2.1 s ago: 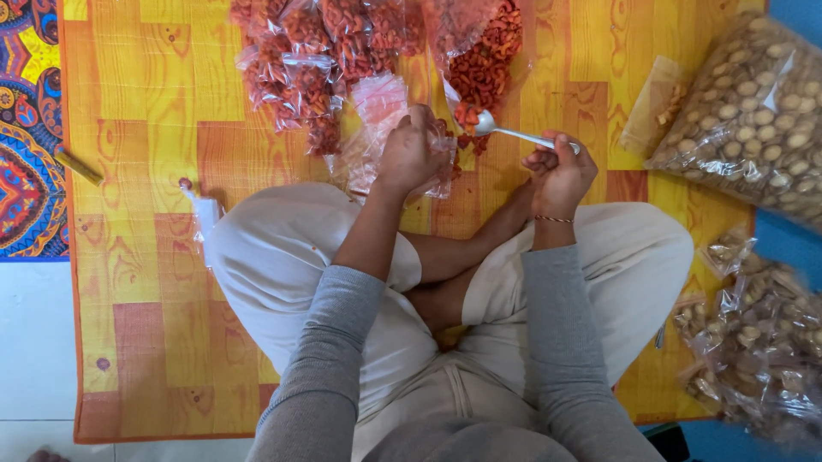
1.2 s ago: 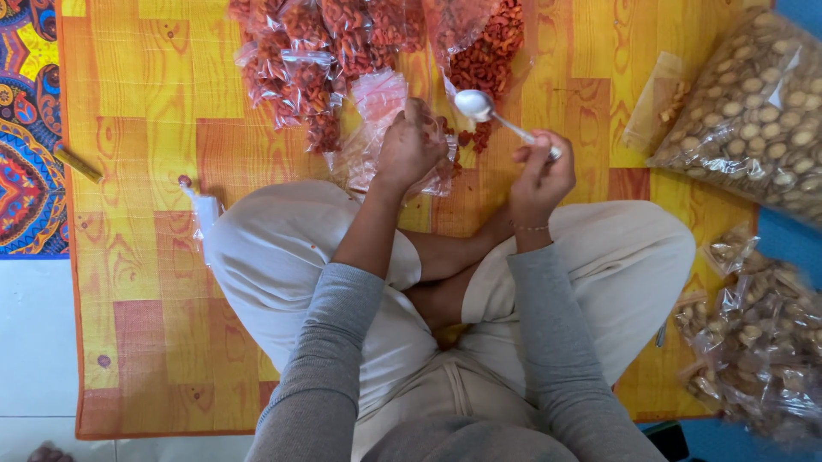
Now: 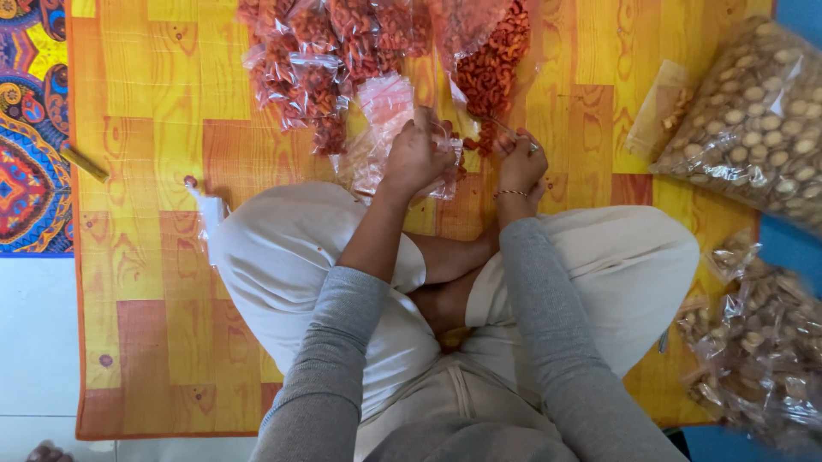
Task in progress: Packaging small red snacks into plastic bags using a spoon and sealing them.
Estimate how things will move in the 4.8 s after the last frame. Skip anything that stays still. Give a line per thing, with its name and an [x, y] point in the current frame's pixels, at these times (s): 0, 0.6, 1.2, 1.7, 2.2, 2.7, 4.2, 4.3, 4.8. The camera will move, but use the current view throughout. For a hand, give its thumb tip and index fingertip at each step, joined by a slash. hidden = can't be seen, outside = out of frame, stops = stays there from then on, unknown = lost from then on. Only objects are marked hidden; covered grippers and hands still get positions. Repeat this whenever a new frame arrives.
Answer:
metal spoon: [501, 127] [517, 126] [524, 114] [474, 133] [504, 127] [498, 125] [505, 120] [506, 121] [530, 114]
right hand: [523, 138]/[518, 130] [557, 142]/[547, 134] [579, 101]/[567, 103] [505, 148]/[492, 138] [550, 129]/[540, 125] [531, 125]/[521, 127] [530, 122]/[526, 121] [534, 126]/[529, 123] [574, 120]/[565, 118]

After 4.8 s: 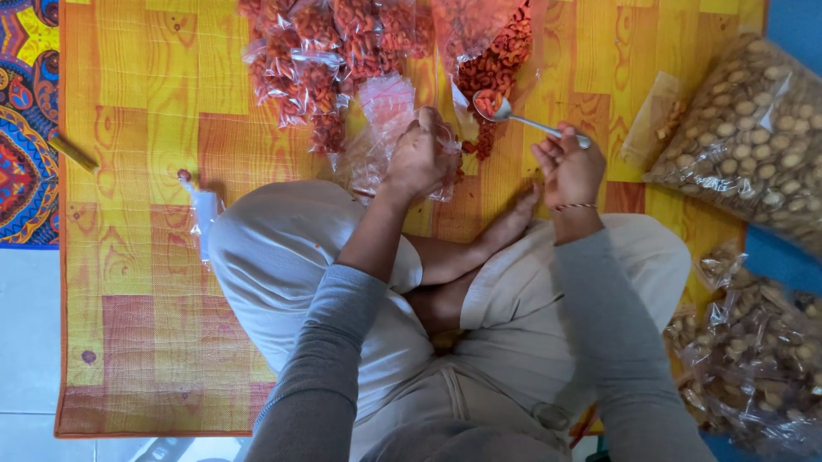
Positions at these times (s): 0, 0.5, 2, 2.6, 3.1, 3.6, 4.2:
metal spoon: [527, 122] [494, 149] [510, 143] [503, 143] [507, 163] [470, 167] [526, 128]
right hand: [569, 129]/[561, 127] [529, 147]/[522, 144] [527, 151]/[524, 145] [527, 154]/[520, 148] [541, 167]/[534, 163] [490, 185]/[480, 180] [529, 140]/[531, 135]

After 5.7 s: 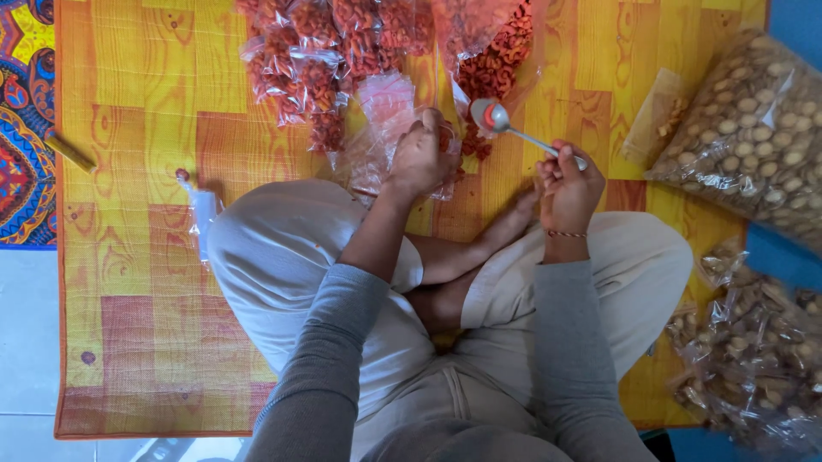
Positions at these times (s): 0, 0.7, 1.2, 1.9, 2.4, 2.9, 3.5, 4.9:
metal spoon: [524, 136] [526, 139] [490, 144] [493, 142] [516, 129] [473, 134] [524, 99] [488, 105]
small clear zip bag: [444, 139] [448, 143] [449, 145] [452, 149] [444, 136] [443, 135] [426, 115] [453, 135]
left hand: [457, 159]/[442, 129] [458, 160]/[443, 133] [468, 168]/[457, 143] [476, 173]/[460, 145] [456, 149]/[441, 119] [456, 148]/[442, 115] [449, 122]/[432, 100] [469, 158]/[452, 109]
right hand: [565, 145]/[556, 141] [542, 149]/[542, 143] [506, 154]/[504, 146] [516, 154]/[512, 147] [558, 122]/[549, 121] [493, 136]/[484, 131] [563, 115]/[554, 109] [466, 149]/[458, 134]

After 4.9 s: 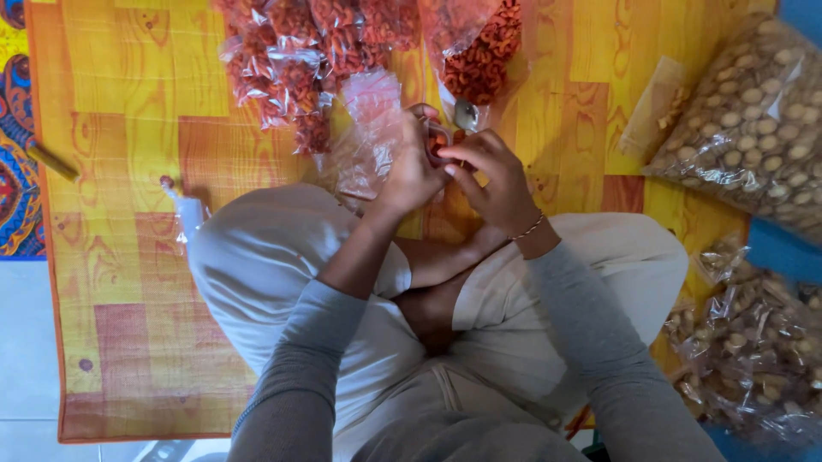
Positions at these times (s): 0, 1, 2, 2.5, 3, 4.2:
small clear zip bag: [437, 144] [475, 129] [464, 139] [459, 149] [466, 150] [469, 153]
left hand: [456, 164]/[437, 115] [469, 171]/[465, 139] [473, 170]/[472, 113] [471, 171]/[482, 141] [477, 165]/[482, 145] [467, 145]/[466, 146]
right hand: [450, 161]/[440, 145] [513, 123]/[507, 129] [492, 139]/[485, 139] [467, 157]/[457, 139] [481, 143]/[491, 126] [480, 141]/[481, 141]

